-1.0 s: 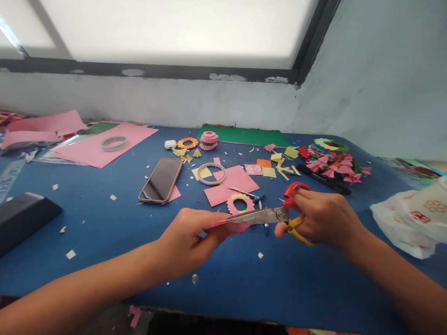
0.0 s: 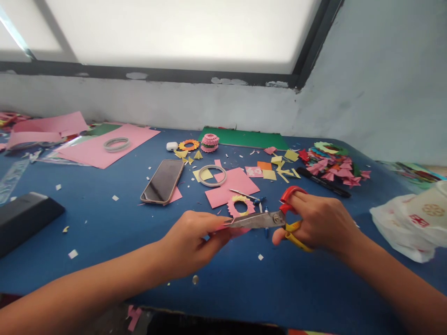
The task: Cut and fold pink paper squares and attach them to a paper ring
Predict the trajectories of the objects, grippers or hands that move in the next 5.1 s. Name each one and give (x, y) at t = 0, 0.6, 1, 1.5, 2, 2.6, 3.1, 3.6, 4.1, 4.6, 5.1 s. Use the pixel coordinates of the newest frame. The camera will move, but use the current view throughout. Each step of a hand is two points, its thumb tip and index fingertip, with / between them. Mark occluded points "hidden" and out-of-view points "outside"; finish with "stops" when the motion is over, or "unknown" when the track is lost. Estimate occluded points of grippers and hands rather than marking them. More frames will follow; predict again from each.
scissors with red and yellow handles: (277, 219) (275, 221) (275, 222) (280, 211) (286, 195) stops
small pink paper square: (230, 228) (229, 229) (230, 230) (229, 225) (226, 222) (233, 228) (233, 243) (235, 244) stops
left hand: (234, 232)/(246, 233) (234, 230)/(244, 235) (236, 232)/(245, 236) (234, 227)/(244, 233) (226, 205)/(234, 231) (229, 217)/(219, 234) (226, 236)/(218, 240) (231, 239)/(225, 244) (234, 243)/(226, 250) (235, 242)/(226, 246) (233, 243)/(227, 245)
right hand: (268, 231)/(286, 208) (266, 230)/(286, 218) (266, 231)/(286, 216) (270, 220)/(290, 214) (284, 200)/(291, 195) (240, 221)/(247, 243) (240, 234)/(241, 241) (244, 244)/(237, 245) stops

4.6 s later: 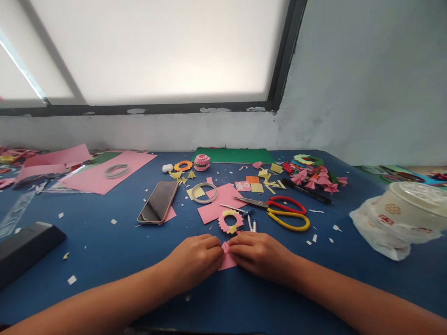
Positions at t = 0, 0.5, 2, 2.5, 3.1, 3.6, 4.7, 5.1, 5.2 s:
left hand: (226, 255)/(220, 261) (225, 257)/(220, 261) (222, 258)/(219, 263) (222, 259)/(217, 263) (217, 269)/(223, 265) (224, 284)/(231, 267) (218, 248)/(224, 250) (223, 248)/(221, 254) (223, 248)/(220, 254)
right hand: (232, 255)/(228, 257) (233, 256)/(229, 258) (235, 258)/(231, 260) (234, 258)/(231, 261) (236, 262)/(231, 263) (236, 270)/(242, 272) (236, 263)/(231, 255) (233, 257)/(230, 255) (233, 254)/(229, 255)

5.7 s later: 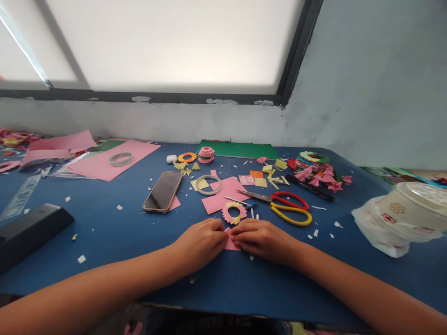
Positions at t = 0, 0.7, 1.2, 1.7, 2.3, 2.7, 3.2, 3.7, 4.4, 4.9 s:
left hand: (227, 238)/(224, 244) (225, 240)/(225, 244) (227, 242)/(229, 244) (228, 243)/(230, 246) (228, 248)/(225, 250) (227, 252)/(224, 251) (223, 255)/(225, 249) (224, 259)/(221, 250) (224, 248)/(226, 245) (223, 243)/(233, 236)
right hand: (237, 244)/(231, 245) (237, 244)/(231, 245) (236, 244)/(232, 244) (237, 244)/(230, 244) (234, 243)/(231, 246) (238, 244)/(233, 248) (233, 238)/(225, 234) (232, 246)/(225, 233) (238, 249)/(238, 247) (236, 249)/(231, 241)

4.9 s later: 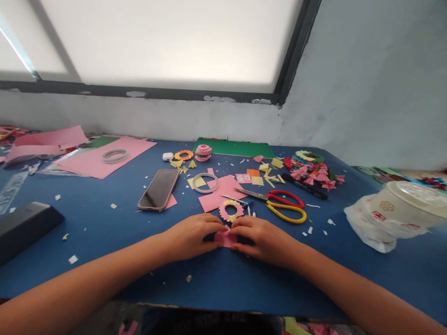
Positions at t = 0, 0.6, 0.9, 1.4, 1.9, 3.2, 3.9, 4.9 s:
small pink paper square: (226, 239) (225, 237) (227, 239) (229, 230) (223, 237) (224, 243) (222, 238) (223, 238)
left hand: (220, 242)/(230, 235) (212, 226)/(219, 226) (209, 224)/(222, 222) (225, 229)/(226, 218) (221, 230)/(220, 228) (219, 256)/(217, 251) (220, 240)/(213, 247) (216, 243)/(219, 248)
right hand: (233, 247)/(228, 240) (234, 236)/(229, 239) (235, 234)/(229, 237) (243, 238)/(233, 236) (236, 239)/(225, 237) (231, 259)/(229, 246) (229, 239)/(231, 241) (226, 236)/(230, 240)

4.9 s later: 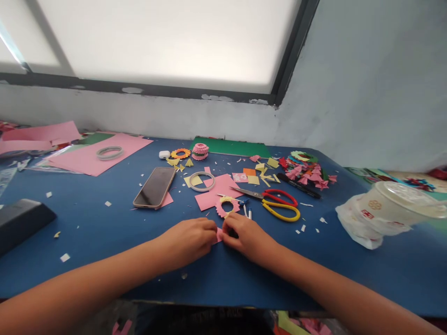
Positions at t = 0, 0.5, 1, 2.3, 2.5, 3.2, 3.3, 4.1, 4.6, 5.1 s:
left hand: (212, 241)/(214, 246) (206, 250)/(211, 250) unknown
right hand: (221, 234)/(226, 238) (221, 233)/(224, 237) (225, 237)/(223, 234) (225, 240)/(225, 245) (224, 239)/(227, 247) (226, 245)/(224, 244) (227, 245)/(222, 244) (225, 240)/(225, 239) (224, 238)/(224, 236) (223, 234)/(225, 238)

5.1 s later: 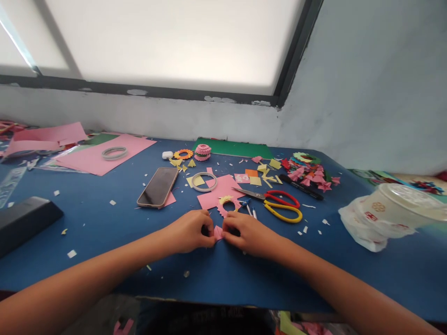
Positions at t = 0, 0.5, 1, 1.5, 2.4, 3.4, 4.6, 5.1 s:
small pink paper square: (218, 233) (217, 235) (219, 235) (220, 236) (221, 223) (224, 227) (221, 250) (222, 249)
left hand: (214, 239)/(209, 241) (214, 241)/(214, 236) (209, 241)/(221, 246) (217, 243)/(217, 246) (223, 225)/(215, 225) (221, 229)/(217, 229) (214, 251)/(213, 247) (214, 246)/(219, 244)
right hand: (225, 234)/(227, 238) (222, 233)/(227, 232) (231, 237)/(222, 240) (228, 235)/(225, 238) (229, 224)/(230, 223) (227, 230)/(228, 231) (233, 246)/(228, 248) (232, 247)/(224, 244)

